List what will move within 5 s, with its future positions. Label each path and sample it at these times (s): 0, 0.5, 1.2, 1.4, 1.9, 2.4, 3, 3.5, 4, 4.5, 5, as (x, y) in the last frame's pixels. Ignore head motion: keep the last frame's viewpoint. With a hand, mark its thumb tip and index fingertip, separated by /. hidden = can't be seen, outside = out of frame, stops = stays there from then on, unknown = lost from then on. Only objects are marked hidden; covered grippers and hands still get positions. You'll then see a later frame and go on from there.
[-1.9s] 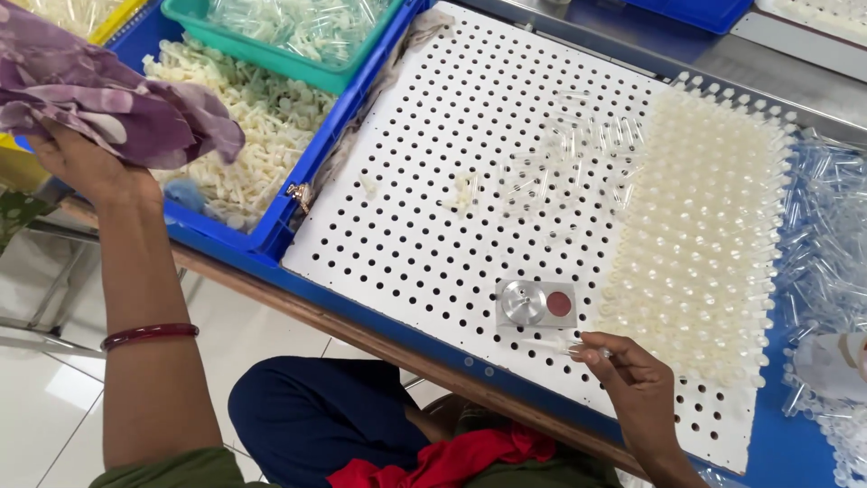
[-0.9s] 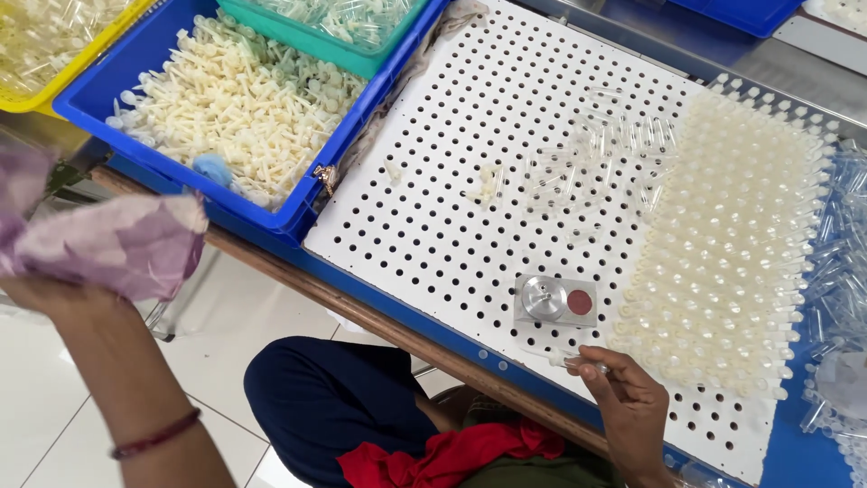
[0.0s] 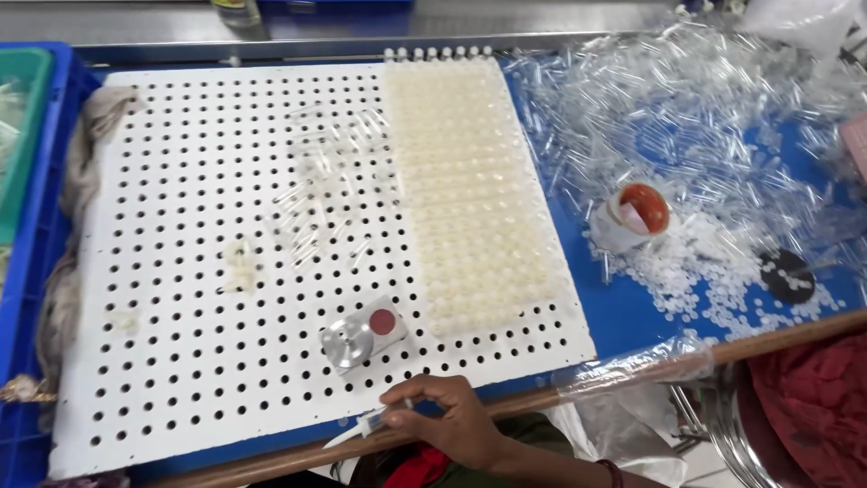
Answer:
purple patterned cloth: (92, 483) (36, 486) outside outside (42, 486) (225, 404) outside outside hidden hidden hidden
clear tube with white nozzle: (368, 424) (390, 411) (525, 302) hidden hidden hidden hidden hidden hidden hidden hidden
left hand: (164, 385)/(136, 382) (112, 455)/(63, 467) (122, 485)/outside (89, 487)/outside outside (218, 404)/(198, 385) (224, 351)/(193, 339) (203, 348)/(147, 342) (203, 347)/(160, 332) (254, 281)/(225, 247) (246, 295)/(232, 275)
right hand: (395, 416)/(388, 405) (415, 407)/(405, 394) (531, 313)/(533, 297) (525, 314)/(529, 298) (489, 310)/(486, 292) (271, 421)/(198, 352) outside (253, 230)/(223, 219) (277, 250)/(253, 247) (273, 269)/(228, 244) (335, 279)/(333, 263)

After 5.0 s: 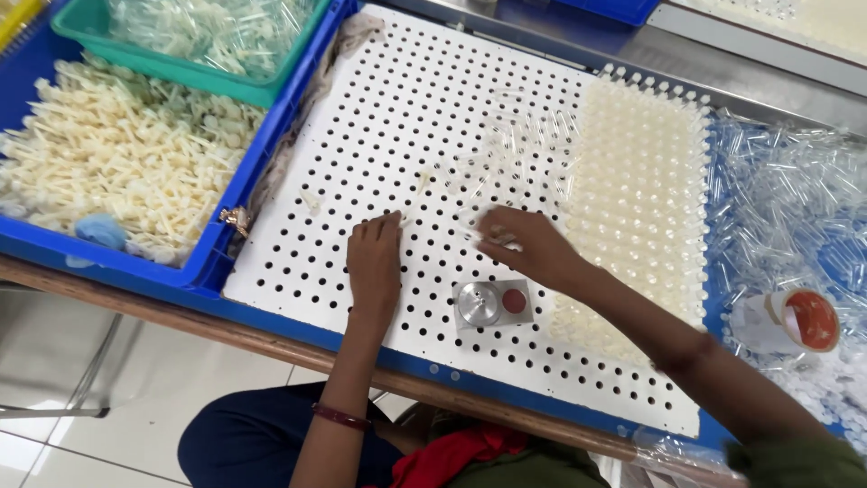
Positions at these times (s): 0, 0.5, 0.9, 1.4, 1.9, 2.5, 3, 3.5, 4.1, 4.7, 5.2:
clear plastic tube: (481, 233) (520, 295) (514, 301) (504, 322) (696, 384) hidden hidden hidden hidden hidden hidden
cream plastic nozzle: (402, 220) (392, 297) (462, 328) (481, 321) (683, 382) hidden hidden hidden hidden hidden hidden
clear plastic tube: hidden hidden hidden hidden hidden (514, 249) (545, 293) (520, 313) (527, 338) (505, 334) (341, 70)
cream plastic nozzle: hidden hidden (396, 194) (396, 194) (396, 194) (396, 194) (385, 177) (406, 341) (497, 336) (478, 342) (398, 329)
left hand: (396, 233)/(393, 211) (408, 289)/(397, 288) (463, 337)/(463, 323) (473, 328)/(479, 313) (433, 288)/(438, 272) (411, 273)/(410, 259) (392, 194)/(396, 177) (409, 346)/(412, 334) (490, 348)/(490, 328) (479, 350)/(484, 336) (399, 340)/(397, 323)
right hand: (479, 252)/(481, 237) (522, 308)/(518, 289) (518, 314)/(507, 289) (511, 325)/(508, 307) (689, 394)/(694, 379) (519, 263)/(519, 251) (543, 302)/(541, 282) (526, 327)/(517, 304) (536, 349)/(534, 328) (513, 338)/(508, 323) (341, 97)/(343, 86)

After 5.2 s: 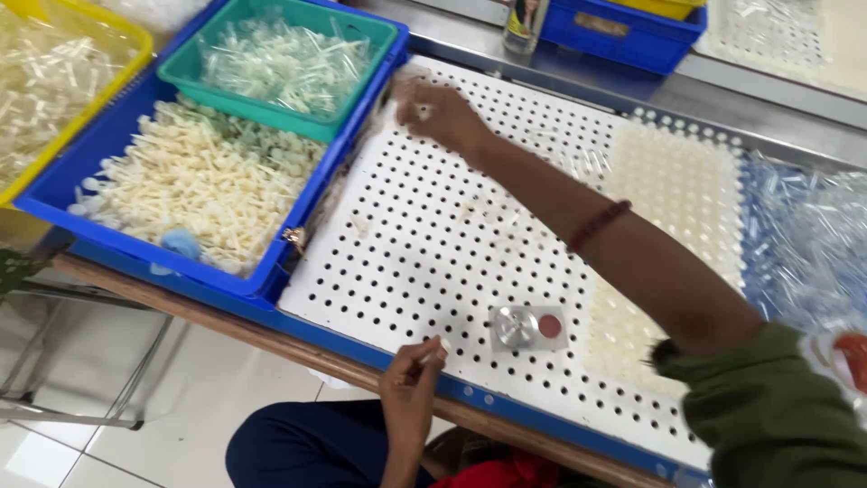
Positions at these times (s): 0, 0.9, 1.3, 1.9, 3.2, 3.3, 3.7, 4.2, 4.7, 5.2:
cream plastic nozzle: (440, 347) (459, 359) (478, 364) (523, 345) hidden hidden hidden hidden hidden hidden
clear plastic tube: hidden (565, 316) (549, 330) (545, 344) hidden hidden hidden hidden hidden hidden
cream plastic nozzle: (466, 209) (466, 209) (466, 209) (466, 209) (466, 209) (466, 209) (460, 266) (499, 356) (517, 360) (529, 356)
clear plastic tube: hidden hidden hidden hidden hidden hidden (565, 301) (551, 336) (548, 361) (546, 356)
left hand: (440, 357)/(439, 341) (454, 368)/(454, 352) (476, 378)/(478, 363) (520, 352)/(522, 334) (446, 258)/(445, 234) (445, 249)/(441, 218) (459, 270)/(462, 249) (497, 374)/(496, 357) (508, 367)/(513, 354) (524, 373)/(528, 359)
right hand: (405, 132)/(406, 122) (558, 320)/(557, 305) (552, 346)/(541, 317) (559, 351)/(552, 335) (594, 299)/(596, 286) (559, 257)/(559, 245) (563, 306)/(559, 291) (558, 347)/(546, 326) (553, 372)/(548, 350) (554, 364)/(551, 350)

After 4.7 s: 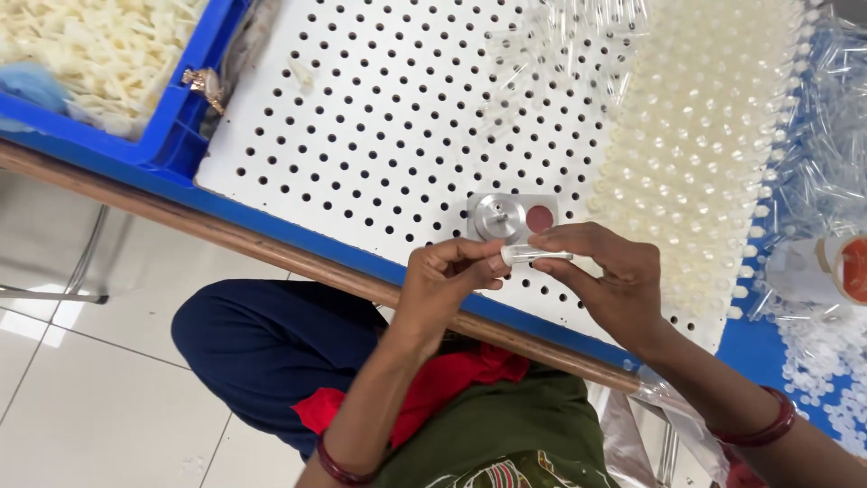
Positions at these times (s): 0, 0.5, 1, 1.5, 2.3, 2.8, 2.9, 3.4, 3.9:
cream plastic nozzle: (301, 75) (301, 75) (336, 99) (376, 128) (433, 243) (517, 252) (519, 254) hidden hidden
clear plastic tube: hidden hidden hidden (479, 109) (547, 219) (551, 252) (551, 253) hidden hidden
left hand: (492, 257)/(499, 242) (511, 265)/(517, 248) (362, 95)/(333, 56) (389, 135)/(372, 123) (429, 264)/(440, 244) (510, 261)/(515, 244) (511, 261)/(518, 246) (398, 237)/(396, 216) (152, 39)/outside
right hand: (544, 265)/(543, 240) (544, 254)/(542, 239) (589, 300)/(590, 280) (494, 137)/(487, 123) (557, 245)/(545, 210) (559, 254)/(558, 236) (553, 263)/(556, 243) (627, 311)/(631, 290) (610, 295)/(613, 265)

